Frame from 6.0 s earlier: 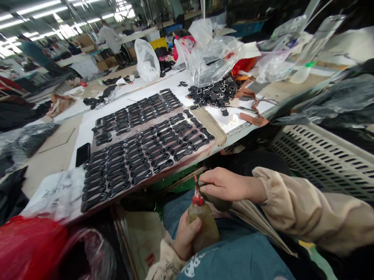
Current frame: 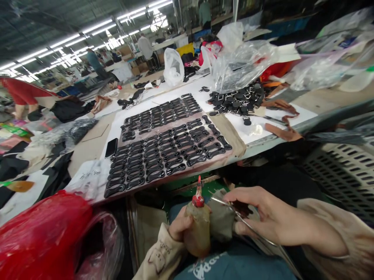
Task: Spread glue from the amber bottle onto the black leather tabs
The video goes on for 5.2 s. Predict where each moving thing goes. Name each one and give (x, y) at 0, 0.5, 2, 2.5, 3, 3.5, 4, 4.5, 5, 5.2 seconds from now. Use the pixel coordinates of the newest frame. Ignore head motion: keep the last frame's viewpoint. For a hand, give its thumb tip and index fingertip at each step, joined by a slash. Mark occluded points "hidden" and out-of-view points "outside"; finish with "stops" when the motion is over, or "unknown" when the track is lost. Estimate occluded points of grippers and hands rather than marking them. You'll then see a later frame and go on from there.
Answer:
amber glue bottle with red nozzle: (198, 223) (208, 225) (214, 225) (216, 225) (218, 224) (218, 223) (218, 223) (211, 218) (216, 223) (212, 220)
metal scissors: (241, 218) (242, 213) (246, 213) (244, 211) (241, 213) (242, 209) (247, 211) (249, 219) (248, 218) (252, 220)
left hand: (192, 221)/(209, 211) (206, 224)/(216, 211) (214, 224)/(219, 209) (219, 226)/(220, 211) (224, 226)/(223, 211) (225, 225)/(220, 212) (225, 230)/(220, 207) (215, 226)/(211, 208) (223, 235)/(216, 213) (214, 230)/(211, 211)
right hand: (232, 226)/(223, 212) (244, 211)/(228, 215) (248, 211)/(232, 215) (245, 212)/(230, 213) (232, 217)/(223, 207) (233, 210)/(224, 208) (239, 213)/(230, 213) (235, 222)/(242, 225) (239, 215)/(240, 225) (244, 217)/(246, 232)

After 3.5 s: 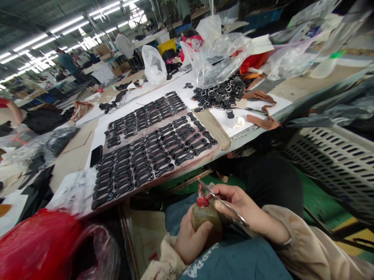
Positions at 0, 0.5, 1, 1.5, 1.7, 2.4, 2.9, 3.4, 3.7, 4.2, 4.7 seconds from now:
amber glue bottle with red nozzle: (206, 219) (206, 218) (200, 215) (205, 218) (202, 216) (206, 217) (204, 220) (200, 221) (201, 221) (197, 225) (197, 225)
metal scissors: (223, 203) (228, 204) (232, 210) (231, 210) (235, 211) (228, 207) (246, 189) (221, 207) (218, 201) (235, 165) (219, 180)
left hand: (211, 220)/(208, 207) (213, 224)/(208, 203) (204, 222)/(200, 204) (212, 230)/(205, 209) (203, 225)/(201, 208) (213, 228)/(208, 210) (207, 223)/(205, 206) (203, 223)/(205, 203) (206, 222)/(205, 205) (194, 228)/(203, 213) (193, 228)/(204, 214)
right hand: (214, 206)/(208, 204) (219, 207)/(214, 207) (219, 216)/(227, 217) (222, 209)/(225, 218) (226, 210)/(231, 223) (218, 209)/(214, 204) (247, 186)/(235, 194) (214, 199)/(212, 213) (210, 193)/(209, 209) (227, 159)/(224, 167) (204, 186)/(207, 178)

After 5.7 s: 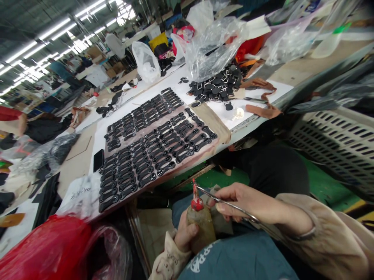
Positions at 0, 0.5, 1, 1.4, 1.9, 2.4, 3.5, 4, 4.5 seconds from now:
amber glue bottle with red nozzle: (200, 223) (201, 224) (200, 223) (197, 227) (201, 237) (201, 236) (198, 215) (203, 213) (194, 222)
metal scissors: (225, 203) (224, 205) (223, 205) (233, 208) (229, 211) (221, 214) (213, 198) (230, 203) (257, 177)
left hand: (198, 226)/(205, 209) (197, 227)/(204, 210) (197, 227)/(203, 209) (198, 247)/(204, 216) (204, 262)/(212, 229) (206, 266)/(212, 237) (203, 228)/(200, 219) (201, 223)/(201, 203) (197, 221)/(196, 215)
right hand: (214, 208)/(216, 215) (214, 211)/(216, 218) (212, 208)/(217, 219) (234, 218)/(219, 222) (238, 218)/(222, 212) (227, 222)/(208, 209) (225, 188)/(225, 189) (244, 210)/(238, 203) (266, 190)/(255, 170)

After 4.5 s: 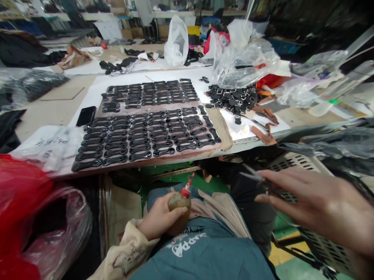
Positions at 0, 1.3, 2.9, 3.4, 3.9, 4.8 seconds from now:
amber glue bottle with red nozzle: (179, 207) (183, 212) (182, 215) hidden hidden (181, 212)
metal scissors: (262, 180) (210, 182) (223, 208) (227, 206) (228, 210) (233, 217)
grey-green rag: (170, 190) (170, 190) (170, 190) (170, 190) (170, 190) (184, 177)
left hand: (184, 207)/(182, 202) (190, 215)/(191, 211) (185, 231)/(186, 216) unknown
right hand: (266, 192)/(262, 175) (222, 188)/(213, 178) (234, 224)/(230, 210) (238, 221)/(234, 209) (233, 223)/(238, 215) (234, 234)/(231, 235)

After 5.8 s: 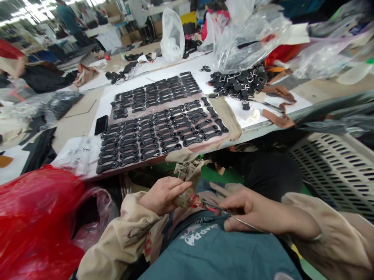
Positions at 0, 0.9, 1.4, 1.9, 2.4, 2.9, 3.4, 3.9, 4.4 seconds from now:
metal scissors: (228, 213) (236, 207) (238, 205) (268, 186) (241, 216) (241, 215) (241, 215) (234, 215) (227, 216)
left hand: (183, 199)/(192, 185) (182, 194)/(192, 183) (187, 197)/(197, 185) (179, 198)/(190, 187) (182, 193)/(191, 182) (183, 194)/(193, 184) (184, 192)/(192, 182) (183, 192)/(193, 182) (181, 190)/(192, 182)
right hand: (223, 228)/(218, 224) (241, 226)/(225, 212) (245, 214)/(230, 217) (265, 191)/(254, 193) (233, 230)/(231, 224) (238, 231)/(231, 222) (232, 229)/(230, 224) (228, 232)/(231, 228) (220, 224)/(229, 217)

